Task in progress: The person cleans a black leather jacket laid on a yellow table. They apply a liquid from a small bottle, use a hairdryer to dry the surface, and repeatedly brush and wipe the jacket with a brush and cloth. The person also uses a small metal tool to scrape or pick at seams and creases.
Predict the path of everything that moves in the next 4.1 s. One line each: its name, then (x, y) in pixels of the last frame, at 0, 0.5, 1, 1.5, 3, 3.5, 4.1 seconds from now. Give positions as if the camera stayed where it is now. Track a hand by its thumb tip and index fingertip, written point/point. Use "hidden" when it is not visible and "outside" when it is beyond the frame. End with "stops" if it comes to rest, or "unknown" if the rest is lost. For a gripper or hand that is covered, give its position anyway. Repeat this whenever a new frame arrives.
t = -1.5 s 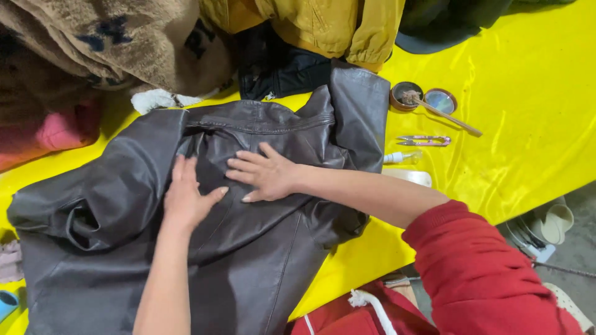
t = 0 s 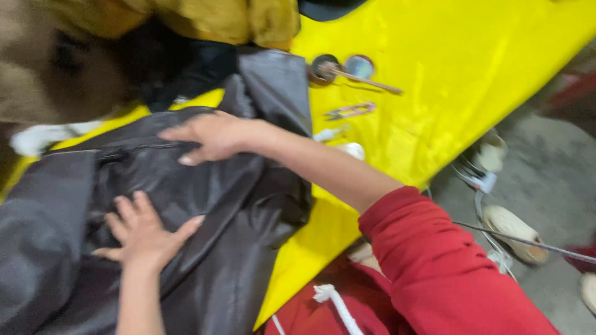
long-handled wooden applicator brush: (361, 80) (361, 80) (359, 77) (360, 77) (210, 160) (195, 185) (202, 174)
wooden block shoe brush: (346, 153) (337, 153) (340, 168) stops
left hand: (202, 219)/(136, 194) (201, 216)/(169, 188) (200, 216)/(175, 189) (202, 217)/(178, 189) (195, 230)/(193, 205) (195, 229)/(192, 203) (194, 228)/(190, 208)
right hand: (183, 164)/(160, 135) (339, 165)/(327, 147) (353, 108)/(352, 107) (348, 77)/(329, 63) (183, 170)/(153, 183) (174, 201)/(139, 209) (181, 188)/(150, 195)

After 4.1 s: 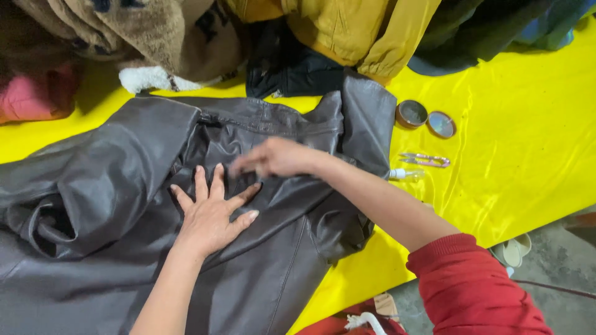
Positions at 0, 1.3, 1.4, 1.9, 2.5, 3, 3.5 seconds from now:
long-handled wooden applicator brush: (276, 166) (286, 148) (276, 167) (272, 159) (275, 178) (277, 157) (286, 158)
left hand: (255, 213)/(253, 193) (255, 214)/(254, 193) (254, 214)/(255, 192) (247, 215)/(249, 196) (242, 227)/(248, 205) (245, 225)/(246, 206) (244, 227)/(243, 208)
right hand: (259, 171)/(231, 167) (264, 145)/(240, 138) (249, 171)/(227, 175) (253, 159)/(234, 148) (243, 186)/(227, 187) (239, 159)/(227, 155) (252, 166)/(244, 165)

